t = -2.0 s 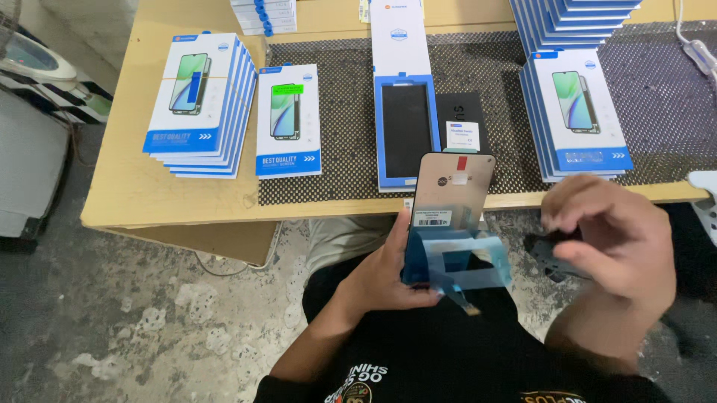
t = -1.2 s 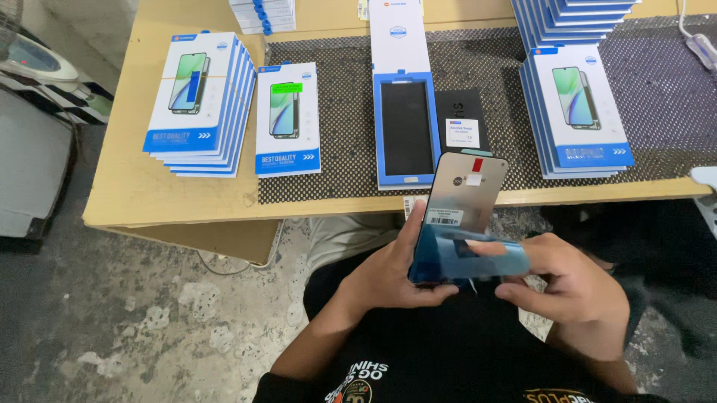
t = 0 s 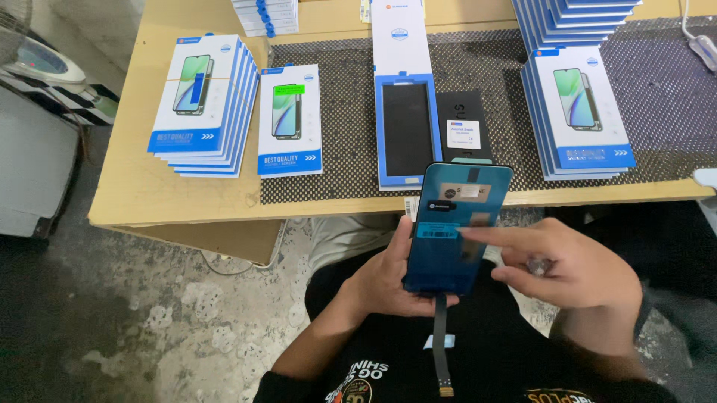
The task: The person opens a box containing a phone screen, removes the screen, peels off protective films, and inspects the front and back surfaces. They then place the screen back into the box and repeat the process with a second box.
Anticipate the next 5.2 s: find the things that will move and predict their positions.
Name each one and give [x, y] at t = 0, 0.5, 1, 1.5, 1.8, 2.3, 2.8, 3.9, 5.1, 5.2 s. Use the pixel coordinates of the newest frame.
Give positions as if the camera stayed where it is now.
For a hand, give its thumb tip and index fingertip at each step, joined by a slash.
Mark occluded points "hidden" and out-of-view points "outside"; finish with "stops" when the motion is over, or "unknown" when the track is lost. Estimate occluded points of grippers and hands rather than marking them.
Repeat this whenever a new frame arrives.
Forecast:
phone screen with blue backing film: [457, 228] [454, 228] [454, 229] [449, 225] [450, 225] [446, 221] [449, 206] [462, 209] stops
left hand: [449, 304]/[404, 220] [448, 302]/[403, 216] [447, 303]/[404, 219] [446, 298]/[396, 215] [446, 300]/[399, 215] [445, 298]/[394, 210] [468, 284]/[397, 193] [472, 286]/[418, 172] [432, 231]/[425, 194] [433, 230]/[425, 194]
right hand: [494, 275]/[461, 236] [484, 288]/[447, 255] [500, 244]/[470, 196] [504, 263]/[475, 223] [510, 244]/[494, 193] [516, 242]/[509, 174] [455, 263]/[466, 172] [444, 220]/[470, 184] [450, 212]/[463, 187] [458, 207]/[465, 186]

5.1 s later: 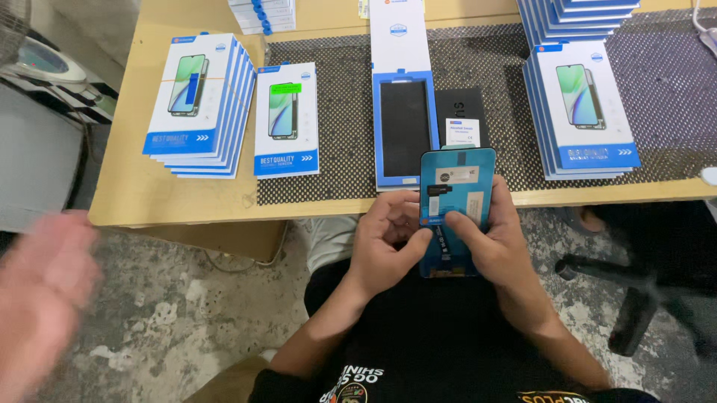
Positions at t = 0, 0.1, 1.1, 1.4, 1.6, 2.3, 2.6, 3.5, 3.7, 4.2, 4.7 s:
phone screen with blue backing film: [456, 212] [456, 211] [440, 194] [438, 197] [430, 193] [424, 187] [432, 191] [438, 193] [436, 192] [430, 190] [428, 188]
left hand: [427, 232]/[420, 194] [428, 232]/[420, 195] [432, 225]/[409, 185] [428, 222]/[406, 185] [425, 219]/[403, 182] [416, 211]/[396, 175] [419, 216]/[401, 178] [427, 224]/[412, 185] [426, 223]/[412, 183] [420, 218]/[404, 184] [418, 218]/[402, 181]
right hand: [445, 213]/[459, 188] [453, 208]/[461, 187] [446, 208]/[456, 207] [436, 215]/[444, 215] [436, 219]/[443, 221] [434, 232]/[441, 232] [442, 215]/[453, 212] [431, 210]/[451, 196] [428, 211]/[450, 200] [424, 212]/[429, 203] [421, 205]/[430, 202]

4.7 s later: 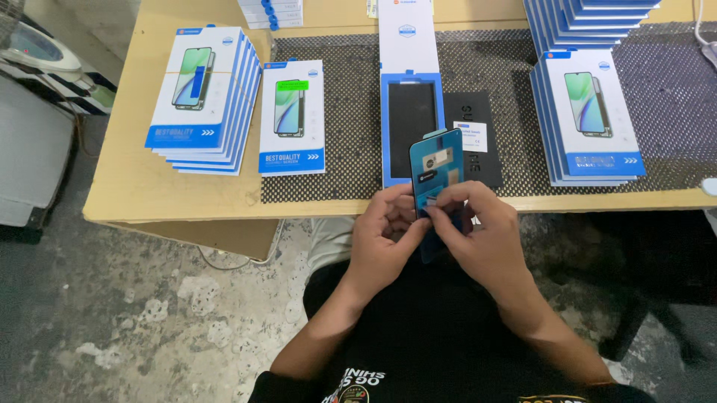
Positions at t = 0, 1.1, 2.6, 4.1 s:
phone screen with blue backing film: [438, 190] [444, 198] [444, 202] [409, 142]
left hand: [426, 220]/[411, 183] [428, 229]/[410, 185] [416, 209]/[412, 182] [415, 198]/[397, 163]
right hand: [430, 207]/[440, 204] [447, 202]/[490, 156] [441, 199]/[444, 195] [414, 222]/[411, 168]

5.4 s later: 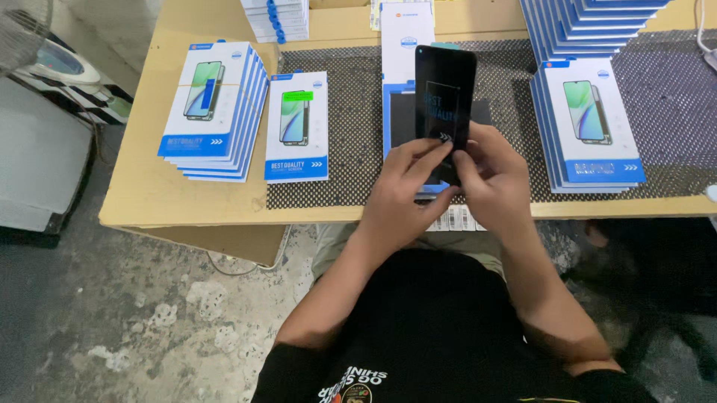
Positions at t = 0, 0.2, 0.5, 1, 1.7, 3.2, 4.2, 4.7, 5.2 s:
phone screen with blue backing film: [443, 115] [454, 114] [444, 118] [430, 111] [418, 129] [411, 139] stops
small white packet: [472, 140] [472, 140] [472, 140] [472, 140] hidden [468, 147] [465, 143] [415, 145] [413, 147]
left hand: [455, 183]/[449, 143] [428, 166]/[423, 131] [414, 162]/[405, 119] [403, 150]/[393, 108] [400, 166]/[392, 125] [396, 205]/[401, 180] [394, 201]/[399, 181] [406, 215]/[406, 166] [420, 224]/[409, 167]
right hand: [459, 151]/[457, 119] [474, 146]/[471, 118] [464, 151]/[464, 122] [452, 149]/[455, 101] [438, 165]/[447, 120] [470, 164]/[468, 130] [462, 162]/[473, 130] [421, 164]/[417, 134] [458, 164]/[459, 134]

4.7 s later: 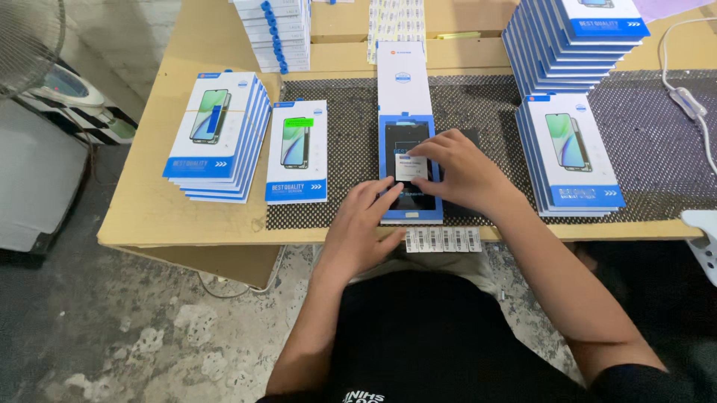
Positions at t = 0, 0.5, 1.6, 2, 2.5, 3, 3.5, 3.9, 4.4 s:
black SUNSHINE cover sheet: [463, 210] [463, 210] [467, 167] [414, 159] [409, 163] stops
left hand: [403, 234]/[403, 186] [417, 242]/[405, 188] [397, 224]/[387, 184] [397, 224]/[403, 180] [402, 212]/[399, 187] [384, 199]/[395, 183] [408, 220]/[401, 184] [407, 220]/[404, 186] [407, 221]/[404, 189]
right hand: [417, 185]/[413, 157] [452, 185]/[452, 157] [495, 167]/[500, 147] [438, 159]/[444, 147] [425, 205]/[424, 173] [422, 206]/[419, 178] [416, 169]/[412, 148] [417, 130]/[426, 103] [425, 118]/[441, 95]

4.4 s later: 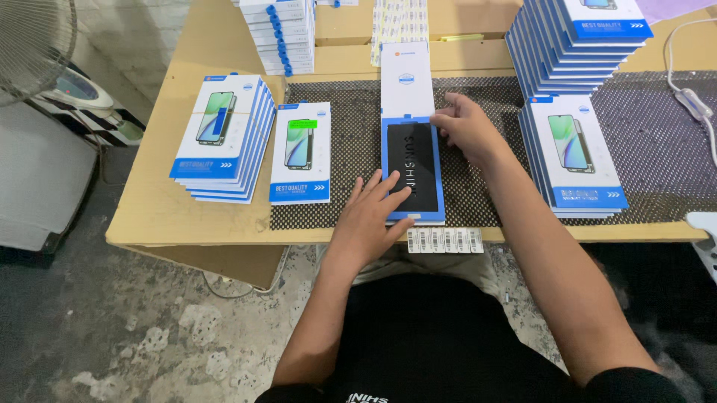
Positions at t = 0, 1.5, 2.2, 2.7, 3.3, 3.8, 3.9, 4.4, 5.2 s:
white and blue screen box: [411, 166] [414, 165] [415, 166] [413, 167] [421, 157] [620, 128] [630, 138] [591, 148] [584, 143]
left hand: [412, 222]/[409, 190] [412, 222]/[400, 196] [407, 226]/[383, 185] [406, 225]/[383, 180] [413, 217]/[395, 180] [594, 215]/[579, 168] [606, 227]/[594, 175] [574, 214]/[567, 173] [569, 209]/[564, 168]
right hand: [430, 119]/[446, 96] [440, 199]/[435, 162] [441, 222]/[436, 179] [439, 224]/[435, 182] [447, 219]/[442, 186] [644, 211]/[635, 182] [659, 216]/[650, 188] [624, 209]/[611, 188] [623, 203]/[606, 182]

